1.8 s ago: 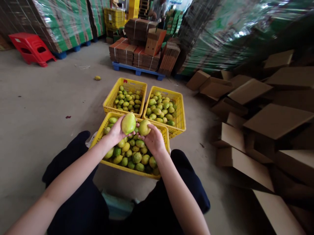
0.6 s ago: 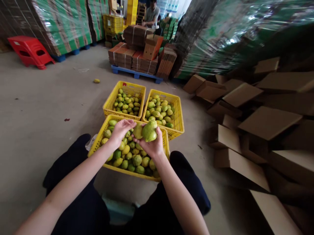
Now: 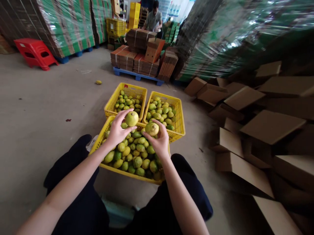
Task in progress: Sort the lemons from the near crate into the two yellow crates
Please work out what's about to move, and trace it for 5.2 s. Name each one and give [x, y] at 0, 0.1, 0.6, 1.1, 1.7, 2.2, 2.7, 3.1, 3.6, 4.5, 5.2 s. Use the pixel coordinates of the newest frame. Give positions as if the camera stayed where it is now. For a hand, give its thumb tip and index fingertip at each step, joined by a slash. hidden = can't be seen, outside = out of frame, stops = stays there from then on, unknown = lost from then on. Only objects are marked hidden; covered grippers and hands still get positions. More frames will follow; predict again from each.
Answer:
large green-yellow lemon: [152, 129] [151, 130] [152, 128] [151, 130] [150, 130] [152, 132] [150, 132] [148, 134] [155, 126] [149, 135] [150, 130]
small yellow lemon: [132, 119] [133, 120] [139, 125] [138, 128] [137, 128] [135, 129] [135, 128] [136, 130] [138, 123] [131, 130] [127, 124]
left hand: [138, 128]/[133, 111] [139, 129]/[134, 112] [143, 136]/[142, 117] [143, 136]/[143, 121] [135, 123]/[138, 118] [132, 117]/[140, 116] [133, 124]/[139, 121] [136, 120]/[139, 130] [143, 132]/[136, 116] [131, 120]/[139, 126] [124, 117]/[127, 115]
right hand: [143, 132]/[152, 122] [143, 132]/[152, 121] [144, 133]/[154, 122] [143, 134]/[152, 123] [147, 129]/[149, 125] [154, 125]/[150, 127] [152, 125]/[149, 129] [150, 125]/[142, 133] [147, 132]/[158, 123] [151, 127]/[149, 128] [154, 124]/[149, 120]

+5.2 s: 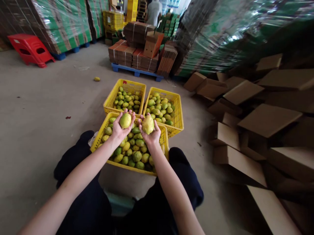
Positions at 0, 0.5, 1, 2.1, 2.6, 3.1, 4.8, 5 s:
large green-yellow lemon: [148, 125] [147, 128] [154, 126] [134, 158] hidden hidden hidden hidden
small yellow lemon: [126, 120] [130, 124] [136, 135] hidden hidden hidden hidden hidden
left hand: [123, 113]/[126, 111] [127, 116]/[131, 111] [138, 128]/[143, 128] [121, 147]/[122, 145] [118, 148]/[116, 145] [120, 144]/[115, 140] [131, 136]/[129, 132] unknown
right hand: [152, 120]/[147, 115] [154, 121]/[150, 117] [161, 121]/[158, 116] [129, 154]/[126, 152] [168, 111]/[168, 111] [151, 157]/[150, 152] [147, 128]/[146, 128] [152, 128]/[148, 127]

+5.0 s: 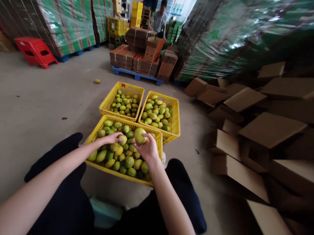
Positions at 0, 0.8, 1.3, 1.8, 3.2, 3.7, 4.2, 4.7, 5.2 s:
wrinkled green-yellow lemon: [140, 136] [137, 135] [133, 140] [133, 139] [133, 145] [133, 146] [129, 141] [135, 137] [138, 138]
smooth yellow-green lemon: [122, 137] [118, 137] [116, 139] [118, 141] [120, 142] [120, 144] [117, 137] [116, 134] [116, 136]
right hand: [142, 134]/[139, 133] [136, 135]/[137, 133] [125, 141]/[131, 134] [128, 137]/[133, 132] [141, 138]/[132, 139] [141, 139]/[134, 140] [133, 134]/[132, 135] [136, 132]/[138, 133] [144, 133]/[141, 133]

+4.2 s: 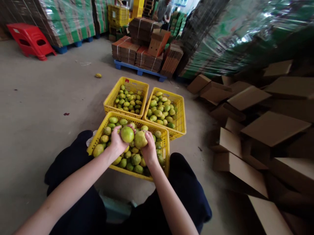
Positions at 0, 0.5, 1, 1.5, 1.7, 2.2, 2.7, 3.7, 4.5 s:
wrinkled green-yellow lemon: [141, 139] [147, 135] [148, 136] [150, 140] [150, 139] [151, 139] [148, 134] [155, 132] [151, 132]
smooth yellow-green lemon: [127, 134] [125, 131] [126, 134] [128, 135] [126, 132] [130, 131] [131, 127] [140, 127] [135, 125]
left hand: [123, 125]/[130, 123] [123, 123]/[125, 121] [127, 124]/[127, 124] [126, 125]/[127, 126] [126, 123]/[125, 124] [124, 124]/[131, 121] [126, 122]/[138, 127] [137, 136]/[134, 119] [135, 128]/[136, 125]
right hand: [146, 132]/[143, 133] [149, 130]/[149, 131] [156, 131]/[152, 131] [157, 130]/[151, 132] [157, 131]/[151, 133] [157, 131]/[149, 130] [155, 129]/[146, 131] [149, 143]/[160, 127] [156, 137]/[156, 130]

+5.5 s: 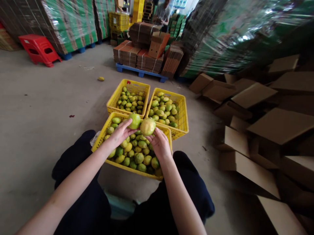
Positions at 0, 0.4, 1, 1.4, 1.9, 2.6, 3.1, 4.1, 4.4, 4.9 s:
wrinkled green-yellow lemon: [148, 127] [150, 131] [149, 133] [156, 126] [152, 134] [148, 136] [147, 137] stops
smooth yellow-green lemon: [134, 121] [136, 125] [135, 128] [138, 124] [130, 128] [130, 132] [130, 132] stops
left hand: [133, 120]/[135, 119] [139, 124]/[138, 123] [132, 120]/[137, 132] [142, 133]/[134, 119] [127, 120]/[135, 121] [128, 125]/[129, 120] stops
right hand: [155, 128]/[153, 128] [151, 129]/[146, 130] [156, 124]/[143, 133] [148, 131]/[161, 123] [159, 129]/[153, 129] [154, 128]/[152, 127] [154, 129]/[150, 128] [153, 130]/[151, 129] stops

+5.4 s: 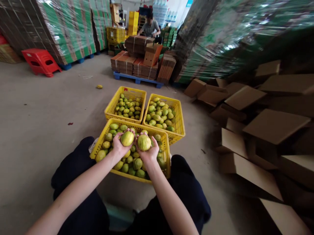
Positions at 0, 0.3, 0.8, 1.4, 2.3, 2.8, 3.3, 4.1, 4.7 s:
wrinkled green-yellow lemon: [144, 142] [154, 139] [164, 140] [138, 151] hidden hidden hidden hidden hidden
smooth yellow-green lemon: [127, 138] [130, 134] [129, 120] hidden hidden hidden hidden hidden hidden
large oval yellow lemon: [101, 156] [101, 156] [101, 156] [101, 156] [101, 156] [101, 156] [101, 156] [104, 153] [147, 148]
left hand: [124, 132]/[126, 126] [129, 131]/[131, 129] [119, 123]/[118, 122] [125, 165]/[126, 163] [137, 196]/[138, 188] [150, 202]/[147, 190] [129, 180]/[131, 178] [110, 158]/[111, 150] [123, 146]/[123, 146]
right hand: [150, 136]/[146, 133] [161, 135]/[158, 130] [170, 136]/[169, 130] [141, 144]/[138, 142] [121, 148]/[120, 151] [123, 163]/[121, 166] [129, 150]/[130, 151] [142, 143]/[142, 143] [150, 139]/[150, 139]

